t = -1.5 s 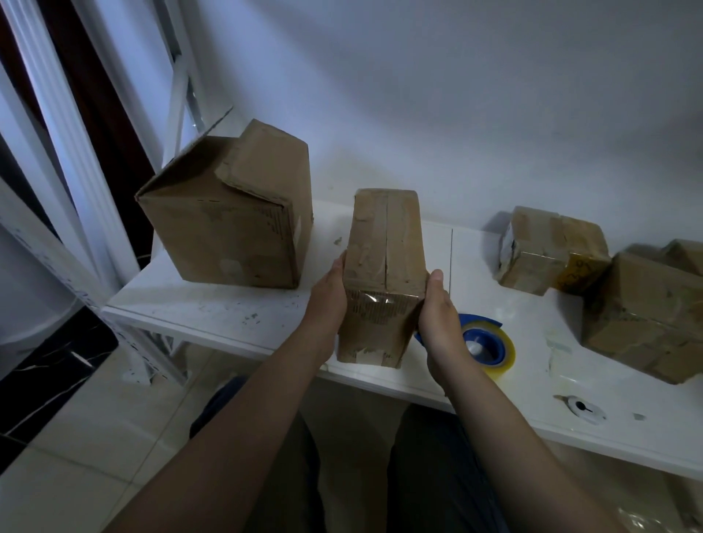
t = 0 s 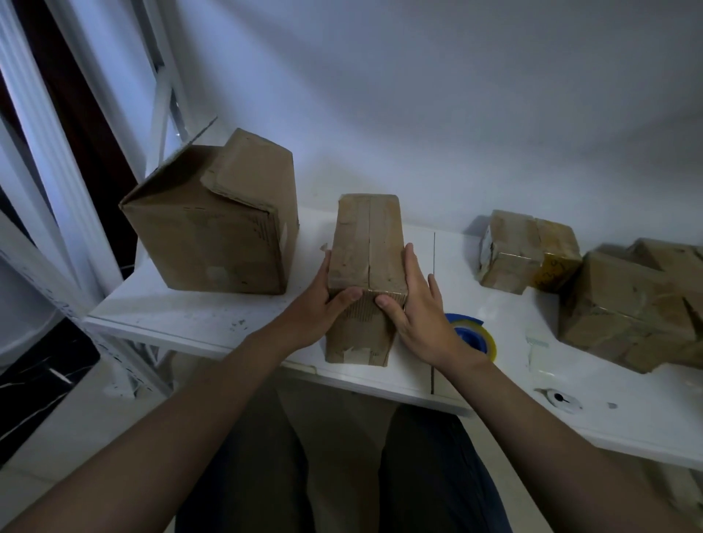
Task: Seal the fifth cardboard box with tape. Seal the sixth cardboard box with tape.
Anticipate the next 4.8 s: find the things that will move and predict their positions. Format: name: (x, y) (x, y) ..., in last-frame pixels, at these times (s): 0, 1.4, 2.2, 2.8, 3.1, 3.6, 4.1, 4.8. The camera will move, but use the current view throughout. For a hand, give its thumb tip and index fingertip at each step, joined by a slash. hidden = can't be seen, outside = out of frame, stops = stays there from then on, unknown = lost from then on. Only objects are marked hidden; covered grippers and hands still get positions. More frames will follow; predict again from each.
narrow taped cardboard box: (366, 275) (354, 291) (464, 197) (484, 231) (478, 236) stops
large cardboard box with white label: (218, 220) (218, 220) (218, 220) (218, 220) (218, 220) (220, 222) (259, 232) (295, 265)
left hand: (365, 291)/(352, 253) (345, 248)/(330, 227) (464, 227)/(457, 184) (473, 240)/(464, 233) (395, 196)/(393, 181) (171, 141)/(163, 142) (214, 196)/(202, 189) (271, 213)/(238, 183)
right hand: (376, 291)/(409, 245) (343, 327)/(366, 283) (473, 226)/(487, 180) (500, 235)/(505, 228) (421, 213)/(439, 175) (236, 191)/(250, 170) (253, 189)/(268, 200) (323, 228)/(324, 209)

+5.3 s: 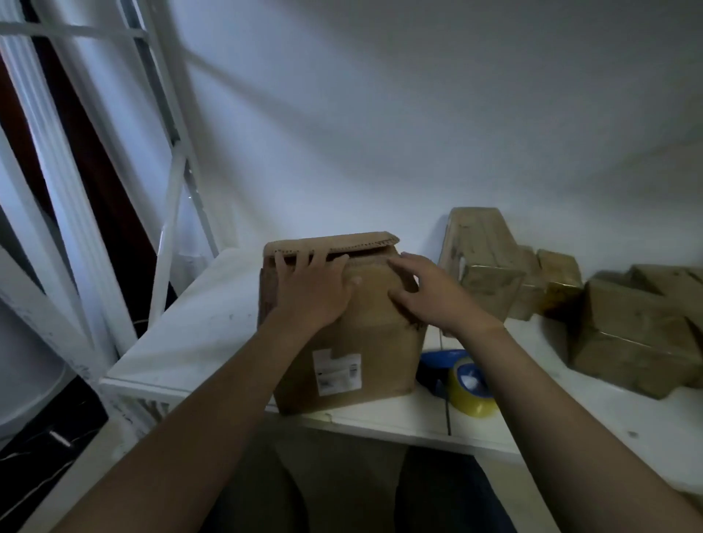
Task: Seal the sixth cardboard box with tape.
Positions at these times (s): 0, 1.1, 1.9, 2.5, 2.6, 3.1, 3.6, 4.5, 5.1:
blue tape dispenser with tape roll: (461, 379) (504, 364) (425, 214) (387, 191) (380, 192) (353, 222) (343, 244) (342, 251) (333, 254)
left hand: (355, 272)/(344, 251) (429, 332)/(440, 325) (386, 212)/(357, 199) (319, 186)/(312, 195) (311, 187)/(325, 209) (300, 225)/(301, 234) (288, 247)/(285, 261) (235, 265)/(240, 277) (231, 280)/(237, 290)
right hand: (391, 288)/(389, 258) (521, 373)/(522, 341) (451, 237)/(440, 179) (412, 205)/(400, 160) (404, 208)/(391, 159) (380, 232)/(362, 188) (372, 249)/(351, 209) (377, 247)/(342, 216) (371, 251)/(336, 221)

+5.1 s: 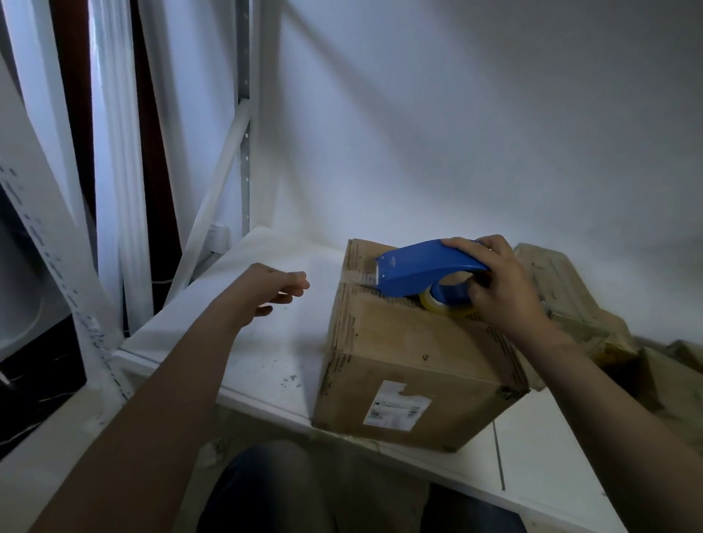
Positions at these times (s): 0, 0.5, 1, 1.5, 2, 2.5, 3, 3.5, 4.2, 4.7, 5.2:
large cardboard box with white label: (412, 349) (412, 349) (412, 349) (416, 351) (413, 354) (364, 351) (368, 352) (365, 350) (368, 349) (367, 346) (374, 343)
blue tape dispenser with tape roll: (437, 275) (436, 276) (434, 276) (437, 275) (442, 275) (407, 268) (409, 269) (470, 287) (464, 293) (485, 297) (525, 321)
left hand: (304, 275)/(306, 287) (327, 294)/(330, 309) (321, 311)/(304, 337) (390, 310)/(373, 264) (400, 310)/(367, 266) (347, 284)/(338, 256) (361, 288)/(338, 252) (364, 292)/(334, 253) (377, 299)/(370, 271) (386, 304)/(374, 273) (423, 316)/(408, 284)
right hand: (475, 280)/(448, 239) (474, 283)/(446, 242) (470, 283)/(447, 242) (472, 284)/(452, 241) (466, 282)/(468, 245) (428, 269)/(438, 237) (433, 279)/(430, 233) (491, 295)/(492, 251) (481, 286)/(475, 249) (509, 300)/(505, 255) (544, 335)/(548, 290)

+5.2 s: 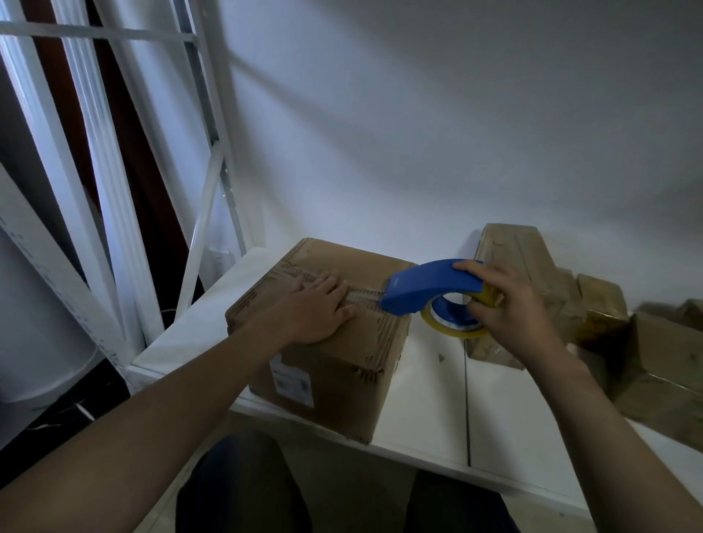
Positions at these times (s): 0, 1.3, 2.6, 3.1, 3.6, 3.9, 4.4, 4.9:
blue tape dispenser with tape roll: (445, 297) (453, 313) (464, 341) (476, 358) (460, 362) (453, 357) (446, 348) (464, 384)
left hand: (354, 304)/(348, 278) (384, 319)/(373, 283) (375, 312)/(378, 283) (379, 308)/(383, 284) stops
right hand: (469, 308)/(456, 264) (473, 329)/(466, 282) (487, 361)/(480, 305) (501, 383)/(498, 330) (484, 373)/(471, 324) (482, 359)/(460, 314) (471, 342)/(454, 306) (492, 388)/(471, 348)

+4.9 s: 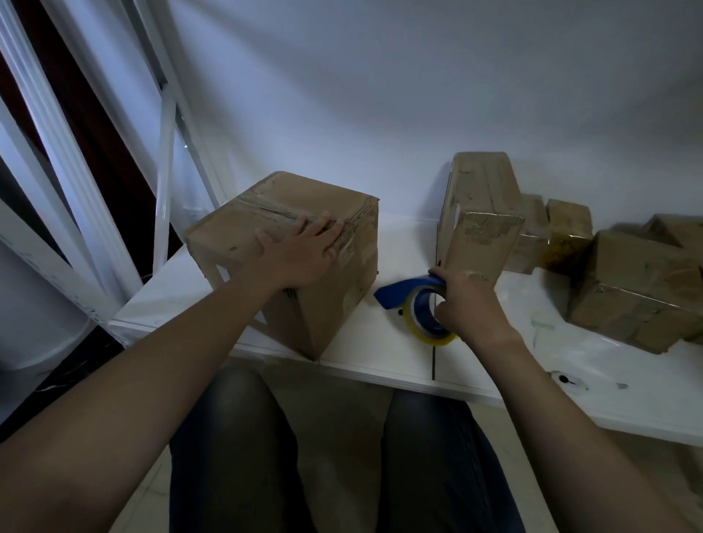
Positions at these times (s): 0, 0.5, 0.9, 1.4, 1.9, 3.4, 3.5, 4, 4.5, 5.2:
large cardboard box with white label: (291, 259) (308, 261) (307, 258) stops
blue tape dispenser with tape roll: (423, 306) (434, 239) (387, 213) (375, 205) (357, 200) (353, 178) (352, 180) (332, 190) (325, 195) (325, 216)
left hand: (335, 244)/(343, 218) (292, 257)/(324, 242) (299, 243)/(309, 241) (310, 276)/(306, 242) (270, 197)/(279, 207) (262, 174)/(273, 180) (266, 170)/(274, 180) (265, 206)/(266, 220) (250, 205)/(246, 224) (198, 238)/(200, 251)
right hand: (448, 306)/(430, 272) (451, 257)/(464, 203) (408, 228)/(419, 177) (403, 227)/(405, 173) (389, 217)/(380, 161) (378, 198)/(371, 134) (377, 199)/(370, 137) (366, 198)/(345, 143) (364, 200)/(333, 150) (363, 223)/(325, 177)

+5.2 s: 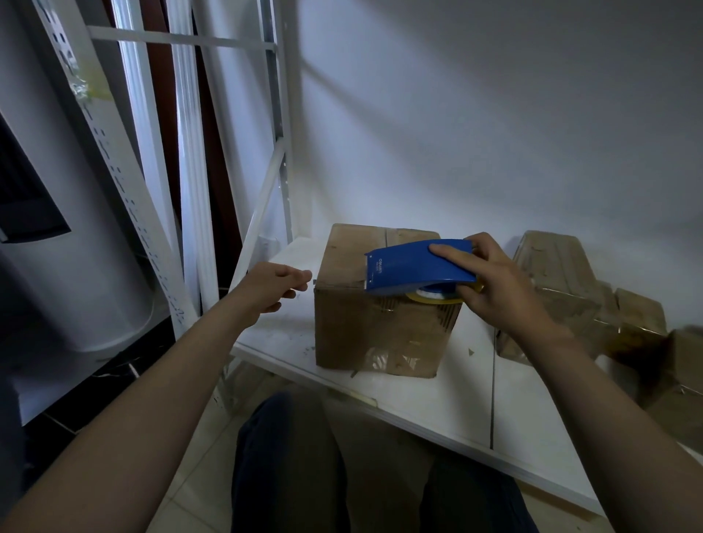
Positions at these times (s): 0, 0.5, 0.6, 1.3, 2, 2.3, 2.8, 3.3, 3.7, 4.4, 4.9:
large cardboard box with white label: (384, 300) (384, 300) (384, 300) (384, 300) (384, 300) (384, 300) (383, 291) (383, 283) (385, 278) stops
blue tape dispenser with tape roll: (425, 270) (412, 275) (407, 276) (397, 279) (398, 277) (400, 276) (406, 274) (439, 262) (469, 256) (489, 274) (491, 275)
left hand: (309, 269)/(306, 281) (306, 274)/(305, 285) (304, 275)/(302, 284) (294, 275)/(293, 282) (318, 280)/(314, 277) (327, 263)/(315, 255) (340, 274)/(336, 258) (340, 259)/(339, 251) (339, 254)/(344, 244) (343, 247)/(347, 239) (413, 250)/(404, 233)
right hand: (456, 282)/(436, 240) (439, 290)/(418, 251) (433, 291)/(413, 252) (422, 292)/(405, 255) (425, 293)/(404, 254) (427, 291)/(406, 253) (429, 284)/(411, 249) (467, 274)/(447, 239) (494, 266)/(480, 229) (515, 284)/(499, 251) (518, 290)/(504, 255)

